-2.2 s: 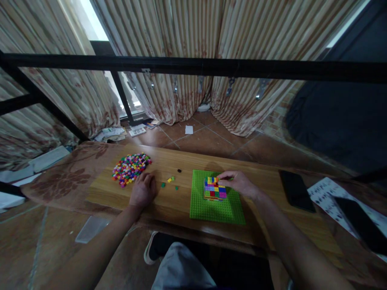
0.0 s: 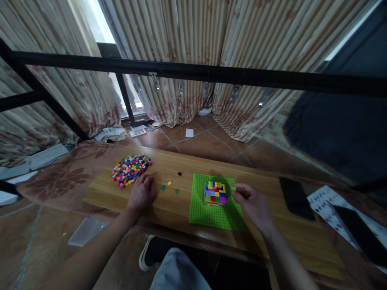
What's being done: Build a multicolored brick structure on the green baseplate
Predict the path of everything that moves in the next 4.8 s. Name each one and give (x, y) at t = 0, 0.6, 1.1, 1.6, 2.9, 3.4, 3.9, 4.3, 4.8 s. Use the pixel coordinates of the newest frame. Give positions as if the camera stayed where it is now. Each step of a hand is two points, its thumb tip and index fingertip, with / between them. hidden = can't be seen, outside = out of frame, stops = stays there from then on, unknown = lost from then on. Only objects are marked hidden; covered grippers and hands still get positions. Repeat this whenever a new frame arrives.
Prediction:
small lime green brick: (233, 188) (223, 184) (221, 183) (222, 182) hidden hidden hidden hidden hidden
small green brick: (163, 188) (163, 188) (163, 188) (163, 188) (163, 188) (163, 188) (162, 192) (202, 211) (227, 185)
right hand: (232, 192)/(231, 187) (224, 188)/(218, 184) (223, 187)/(219, 183) (224, 184)/(220, 181) (227, 181)/(225, 179) (174, 194)/(170, 192) (162, 193)/(161, 194) (201, 214)/(199, 210) (225, 188)/(224, 184)

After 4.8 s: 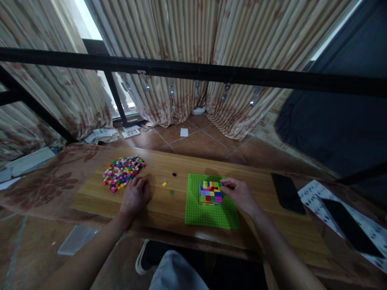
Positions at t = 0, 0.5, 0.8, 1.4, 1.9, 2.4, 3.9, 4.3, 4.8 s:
small black brick: (174, 174) (174, 174) (174, 174) (174, 174) (174, 174) (174, 174) hidden (225, 196) (220, 185)
left hand: (148, 185)/(149, 181) (148, 185)/(149, 182) (148, 185)/(149, 181) (147, 185)/(149, 182) (147, 185)/(149, 182) (172, 198)/(167, 183) (232, 229)/(225, 209) (219, 199)/(218, 192) (214, 181)/(215, 176)
right hand: (220, 187)/(219, 183) (220, 186)/(216, 183) (220, 184)/(217, 183) (216, 185)/(213, 185) (223, 181)/(217, 181) (220, 228)/(221, 213) (230, 234)/(222, 228) (235, 203)/(229, 197) (225, 187)/(222, 186)

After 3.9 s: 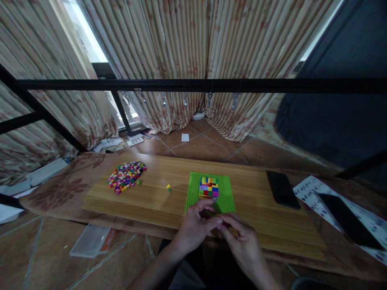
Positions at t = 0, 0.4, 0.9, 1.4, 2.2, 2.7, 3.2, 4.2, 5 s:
small black brick: hidden (221, 194) (217, 184) (217, 184) hidden hidden hidden hidden hidden
small yellow brick: (168, 186) (168, 186) (168, 186) (168, 186) (168, 186) (168, 186) (168, 186) (215, 224) (218, 186)
left hand: (221, 220)/(216, 204) (210, 195)/(209, 189) (208, 180)/(209, 175) (215, 182)/(213, 181) (215, 183)/(214, 181) (166, 186)/(164, 181) (169, 190)/(169, 188) (209, 225)/(210, 228) (205, 182)/(206, 177)
right hand: (219, 225)/(213, 220) (225, 198)/(220, 193) (218, 185)/(216, 184) (216, 184)/(217, 183) (217, 182)/(219, 182) (233, 194)/(234, 194) (233, 205)/(232, 204) (210, 231)/(207, 225) (219, 187)/(216, 185)

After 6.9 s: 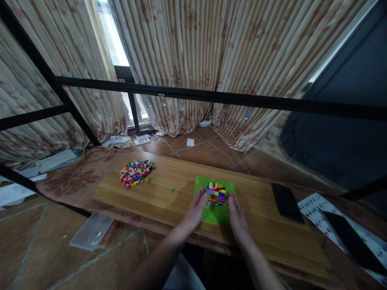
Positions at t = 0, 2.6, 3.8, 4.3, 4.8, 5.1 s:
handful of multicolored bricks: hidden hidden (162, 191) (175, 193) stops
left hand: (206, 194)/(205, 187) (130, 177)/(130, 173) (166, 198)/(166, 188) (172, 196)/(170, 181) (165, 192)/(166, 182) (168, 190)/(168, 183)

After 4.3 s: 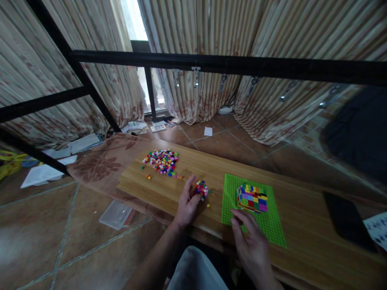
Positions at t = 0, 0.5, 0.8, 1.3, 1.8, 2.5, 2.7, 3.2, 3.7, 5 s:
small dark brick: hidden hidden hidden hidden hidden (269, 202) (265, 197) (264, 195) (262, 194) hidden
left hand: (199, 194)/(195, 177) (190, 188)/(190, 177) (193, 187)/(193, 178) (189, 186)/(192, 178) (190, 185)/(192, 178) (194, 185)/(193, 178) (194, 185)/(194, 177) (199, 186)/(195, 178) (200, 187)/(196, 179) (197, 186)/(196, 180)
right hand: (234, 221)/(230, 212) (201, 199)/(196, 196) (206, 198)/(201, 199) (203, 209)/(199, 205) (203, 207)/(196, 205) (275, 204)/(270, 201) (271, 201)/(264, 199) (268, 200)/(262, 197) (264, 196)/(263, 193) (223, 219)/(217, 213)

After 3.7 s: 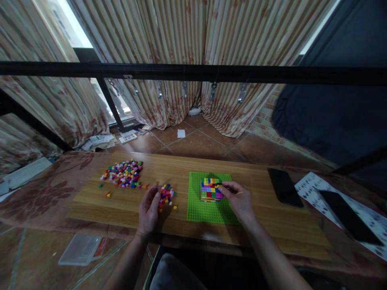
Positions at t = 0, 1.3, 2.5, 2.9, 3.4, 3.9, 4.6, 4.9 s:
tiny toy brick: hidden hidden (225, 193) (217, 183) (213, 184) stops
right hand: (219, 186)/(221, 184) (186, 219)/(181, 215) (226, 193)/(225, 191) (218, 183)/(215, 183) (215, 184)/(214, 186) (215, 181)/(214, 185) (217, 190)/(214, 186) (218, 190)/(213, 185)

